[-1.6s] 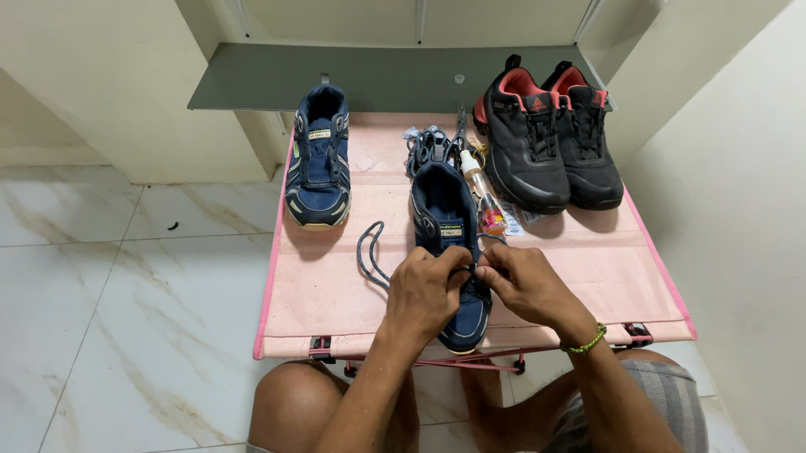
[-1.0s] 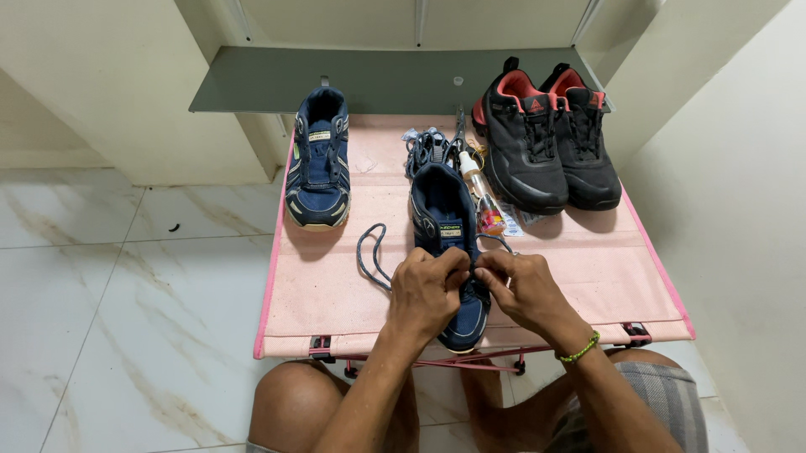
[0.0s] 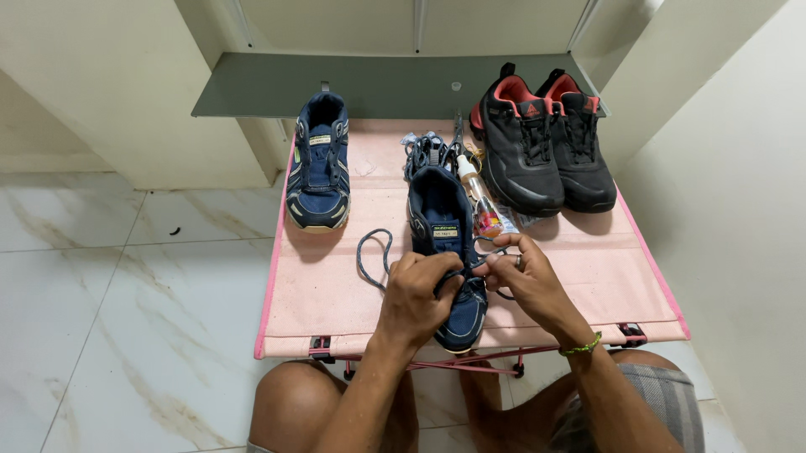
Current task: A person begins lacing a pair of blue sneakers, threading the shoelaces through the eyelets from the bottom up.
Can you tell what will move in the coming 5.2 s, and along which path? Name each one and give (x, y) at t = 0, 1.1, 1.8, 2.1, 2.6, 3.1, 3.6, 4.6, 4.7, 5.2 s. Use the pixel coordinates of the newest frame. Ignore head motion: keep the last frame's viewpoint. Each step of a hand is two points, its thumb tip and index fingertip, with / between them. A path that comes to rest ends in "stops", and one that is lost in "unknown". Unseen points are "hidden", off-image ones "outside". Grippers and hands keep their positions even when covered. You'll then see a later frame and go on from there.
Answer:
blue-grey shoelace: (463, 268) (452, 269) (455, 269) (470, 269) (470, 268) (476, 268) (476, 264) (482, 258) (482, 258) (496, 256)
left hand: (459, 280)/(461, 266) (437, 285)/(418, 294) (432, 280)/(421, 279) (431, 280)/(423, 282) (432, 282)/(424, 281) (433, 281)/(427, 280) (429, 278)/(417, 271) (444, 291)/(444, 267) (446, 294)/(448, 267) (449, 296)/(447, 263)
right hand: (496, 254)/(496, 247) (468, 271)/(473, 265) (493, 247)/(490, 258) (500, 246)/(490, 255) (470, 264)/(472, 266) (503, 248)/(491, 252) (478, 261)/(479, 265) (487, 255)/(486, 254) (476, 263)/(473, 263) (505, 246)/(497, 249)

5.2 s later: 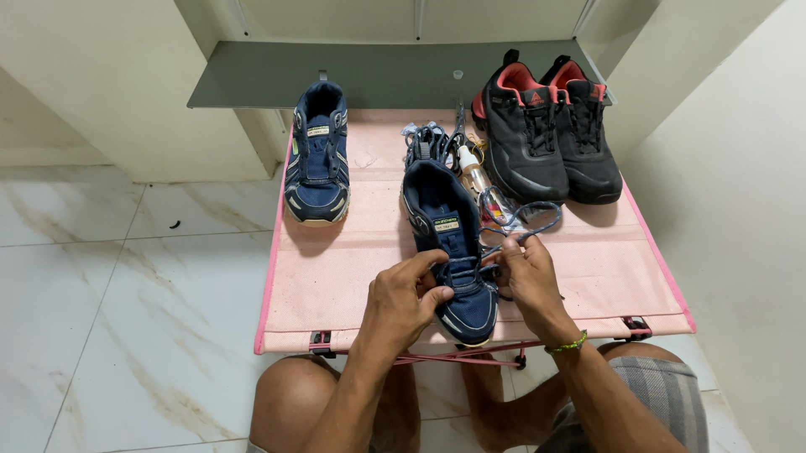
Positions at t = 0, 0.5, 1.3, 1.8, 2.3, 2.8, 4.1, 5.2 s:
blue-grey shoelace: (499, 248) (493, 249) (496, 255) (480, 264) (467, 265) (467, 260) (462, 262) (458, 252)
left hand: (451, 288)/(448, 255) (450, 289)/(453, 246) (450, 287)/(445, 236) (473, 284)/(469, 241) (449, 271)/(451, 267) (448, 250)/(444, 236) (458, 264)/(452, 259) (415, 254)/(411, 253)
right hand: (508, 238)/(499, 241) (485, 245)/(486, 248) (495, 279)/(498, 269) (470, 273)/(482, 263) (479, 266)/(480, 257) (476, 261)/(473, 255) (467, 262)/(465, 256) (499, 251)/(494, 249)

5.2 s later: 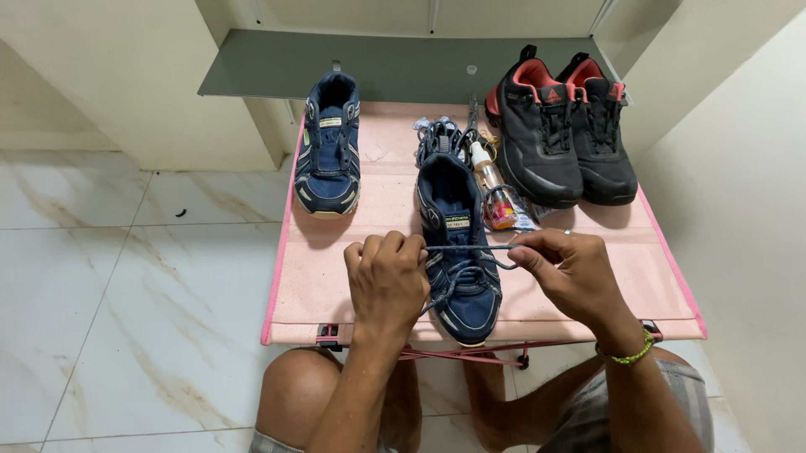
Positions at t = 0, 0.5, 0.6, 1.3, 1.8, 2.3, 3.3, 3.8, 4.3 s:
blue-grey shoelace: (471, 249) (471, 259) (466, 265) (477, 270) (461, 268) (453, 273) stops
left hand: (426, 250)/(422, 249) (444, 257)/(443, 256) (455, 262)/(456, 260) (452, 262)/(445, 273) (451, 248)/(435, 249) (435, 256)/(433, 253) (434, 261)/(431, 251) stops
right hand: (513, 250)/(507, 247) (481, 267)/(477, 275) (470, 261)/(467, 270) (523, 216)/(514, 202) (471, 251)/(461, 243) (457, 256)/(448, 252) (452, 257)/(448, 257) stops

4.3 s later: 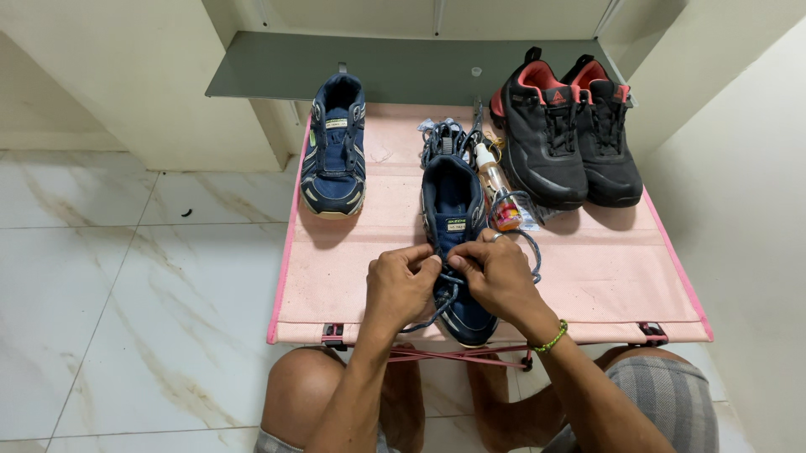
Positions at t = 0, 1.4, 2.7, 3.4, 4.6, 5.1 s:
left hand: (432, 264)/(434, 252) (448, 265)/(450, 245) (447, 270)/(443, 258) (454, 267)/(449, 258) (450, 267)/(445, 260) (449, 265)/(447, 270)

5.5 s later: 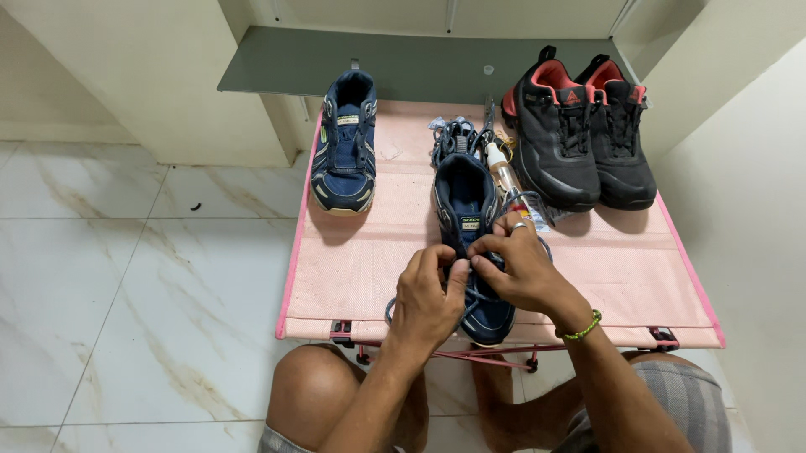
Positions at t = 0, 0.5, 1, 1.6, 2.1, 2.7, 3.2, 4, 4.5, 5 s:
blue-grey shoelace: (472, 281) (462, 284) (458, 284) (458, 283) (458, 282) (459, 281) (457, 273) (457, 267) (457, 263) (472, 274)
left hand: (457, 259)/(454, 260) (444, 255)/(443, 252) (445, 253)/(447, 251) (445, 252)/(444, 252) (446, 251)/(444, 252) (451, 250)/(445, 242) (441, 256)/(442, 228) (449, 258)/(447, 233) (439, 267)/(448, 243) (468, 256)/(460, 246)
right hand: (470, 260)/(471, 256) (461, 260)/(462, 257) (455, 256)/(465, 254) (463, 262)/(463, 249) (453, 259)/(466, 256) (459, 252)/(472, 259) (459, 257)/(462, 254) (459, 257)/(464, 257) (460, 240)/(473, 252) (487, 254)/(498, 256)

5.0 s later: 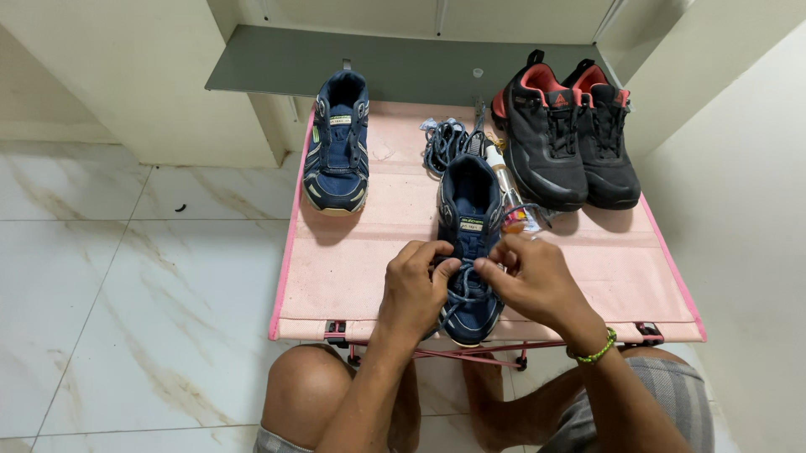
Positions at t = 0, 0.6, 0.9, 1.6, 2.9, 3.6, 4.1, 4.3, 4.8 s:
blue-grey shoelace: (465, 273) (471, 266) (462, 258) (464, 264) (465, 261) (474, 257) (476, 251) (480, 243) (486, 243)
left hand: (460, 255)/(452, 246) (449, 244)/(430, 245) (440, 241)/(432, 249) (466, 257)/(440, 246) (438, 244)/(384, 240) (424, 244)/(432, 254) (426, 239)/(433, 252) (438, 238)/(434, 250) (451, 246)/(442, 253)
right hand: (479, 253)/(490, 255) (491, 256)/(484, 241) (487, 234)/(488, 224) (486, 243)/(485, 231) (500, 243)/(494, 233) (500, 221)/(483, 234) (511, 220)/(503, 230) (512, 226)/(513, 220) (546, 219)/(551, 215)

